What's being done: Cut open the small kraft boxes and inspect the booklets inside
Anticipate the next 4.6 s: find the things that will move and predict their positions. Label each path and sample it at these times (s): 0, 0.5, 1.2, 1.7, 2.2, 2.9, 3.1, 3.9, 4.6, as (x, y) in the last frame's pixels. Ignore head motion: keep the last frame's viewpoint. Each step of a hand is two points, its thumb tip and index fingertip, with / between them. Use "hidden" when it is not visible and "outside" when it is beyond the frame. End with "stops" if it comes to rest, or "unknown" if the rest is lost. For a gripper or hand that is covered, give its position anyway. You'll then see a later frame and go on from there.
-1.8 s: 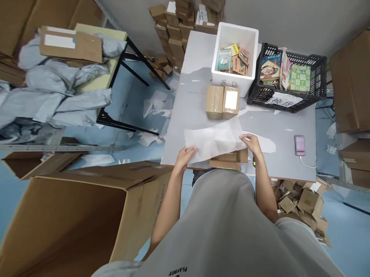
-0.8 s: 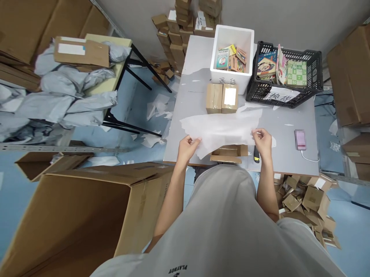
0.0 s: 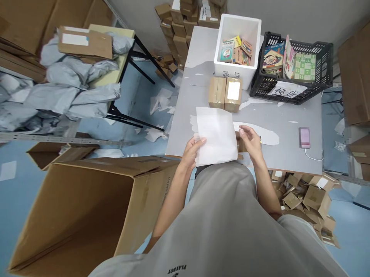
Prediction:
white foam wrapping sheet: (216, 137) (225, 138) (228, 146) (236, 141) (221, 137) (227, 142) (227, 142) (240, 158) (266, 223)
open small kraft box: (243, 144) (243, 144) (243, 144) (243, 144) (243, 144) (230, 144) (230, 143) (250, 169) (287, 268)
left hand: (208, 138)/(207, 136) (215, 140)/(215, 137) (226, 144)/(227, 142) (224, 146)/(225, 146) (211, 142)/(210, 136) (206, 143)/(203, 139) (208, 146)/(204, 142) (221, 158)/(219, 156) (256, 216)/(254, 212)
right hand: (240, 131)/(238, 128) (238, 135)/(237, 136) (232, 143)/(229, 138) (237, 139)/(239, 134) (230, 140)/(226, 139) (243, 143)/(242, 138) (251, 146)/(252, 146) (258, 173)/(257, 174) (277, 255)/(274, 254)

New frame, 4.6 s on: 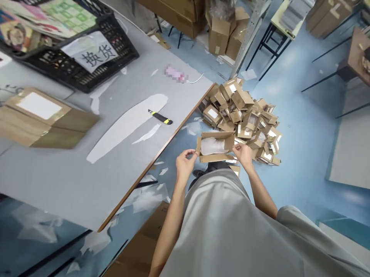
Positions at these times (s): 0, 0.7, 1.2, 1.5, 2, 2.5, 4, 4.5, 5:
white foam wrapping sheet: (213, 145) (284, 119) hidden hidden hidden hidden hidden hidden hidden
open small kraft box: (216, 147) (301, 109) hidden hidden hidden hidden hidden hidden hidden
taped kraft box with handwriting and labels: (23, 129) (23, 129) (23, 129) (23, 129) (23, 129) (23, 129) (3, 136) (23, 152) (126, 135)
left hand: (197, 152)/(196, 152) (274, 118)/(277, 117) (239, 122)/(239, 121) (206, 134)/(205, 132) (156, 156)/(154, 154) (104, 162)/(109, 160) (36, 138)/(8, 150) (38, 159)/(19, 173) (128, 154)/(109, 142)
right hand: (234, 148)/(233, 150) (299, 133)/(295, 136) (258, 116)/(255, 122) (226, 115)/(226, 120) (144, 144)/(148, 148) (125, 145)/(136, 146) (60, 125)/(74, 130) (77, 129)/(98, 133) (128, 118)/(136, 118)

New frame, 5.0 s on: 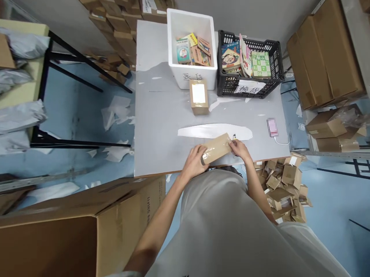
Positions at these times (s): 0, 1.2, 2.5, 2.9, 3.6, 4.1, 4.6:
taped kraft box with handwriting and labels: (216, 148) (253, 141) (208, 150) (207, 150) (204, 145) (202, 147) (201, 155)
left hand: (207, 164)/(208, 148) (243, 153)/(247, 141) (201, 164)/(187, 147) (194, 158)/(190, 150) (195, 161)/(194, 156) (191, 161)/(190, 157) (185, 158)/(186, 154)
right hand: (229, 142)/(230, 143) (264, 127)/(267, 121) (219, 158)/(222, 153) (219, 152)/(221, 148) (220, 152)/(220, 149) (216, 156)/(216, 152) (216, 156)/(217, 151)

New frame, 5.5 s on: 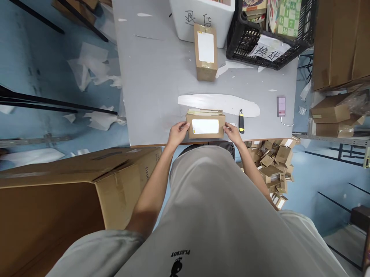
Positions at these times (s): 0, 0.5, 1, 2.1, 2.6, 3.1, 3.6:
taped kraft box with handwriting and labels: (205, 125) (205, 120) (206, 122) (213, 124) (210, 124) (212, 125) (223, 126)
left hand: (190, 123)/(189, 123) (189, 127)/(189, 127) (185, 121)/(188, 122) (197, 122)/(196, 126) (197, 124)/(194, 123) (195, 124)/(194, 124) (212, 126)/(209, 127)
right hand: (221, 126)/(220, 123) (220, 130)/(219, 128) (223, 125)/(222, 121) (234, 125)/(231, 122) (221, 125)/(219, 123) (226, 126)/(223, 125) (239, 128)/(237, 125)

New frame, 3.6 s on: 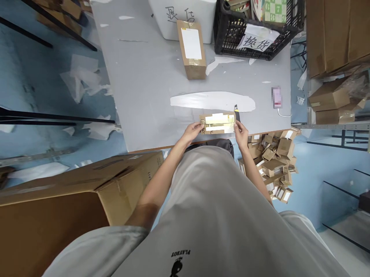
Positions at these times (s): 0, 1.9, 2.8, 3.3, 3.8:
taped kraft box with handwriting and labels: (218, 123) (209, 123) (180, 121) (194, 119) (199, 122)
left hand: (207, 124)/(204, 125) (202, 134)/(200, 126) (176, 125)/(172, 127) (179, 124)/(177, 123) (186, 124)/(184, 124)
right hand: (234, 123)/(233, 120) (223, 124)/(226, 125) (176, 148)/(171, 142) (204, 127)/(203, 123) (216, 123)/(216, 123)

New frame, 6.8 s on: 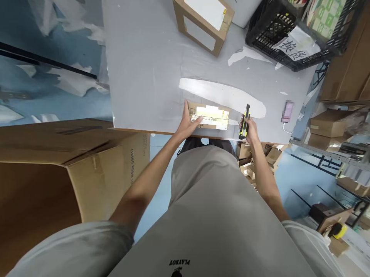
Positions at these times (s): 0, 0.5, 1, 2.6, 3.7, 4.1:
taped kraft box with handwriting and labels: (209, 117) (211, 117) (210, 118) (212, 119) (221, 121) (223, 122)
black and yellow utility knife: (245, 122) (210, 120) (204, 119) (247, 124) stops
left hand: (202, 118)/(187, 99) (200, 126)/(195, 104) (199, 126)/(197, 107) (197, 125)/(195, 108) (209, 124)/(207, 113) (214, 118)/(211, 114)
right hand: (245, 116)/(241, 118) (213, 120)/(215, 121) (204, 119)/(208, 117) (239, 123)/(238, 123) (236, 119)/(237, 120) (237, 122)/(240, 118)

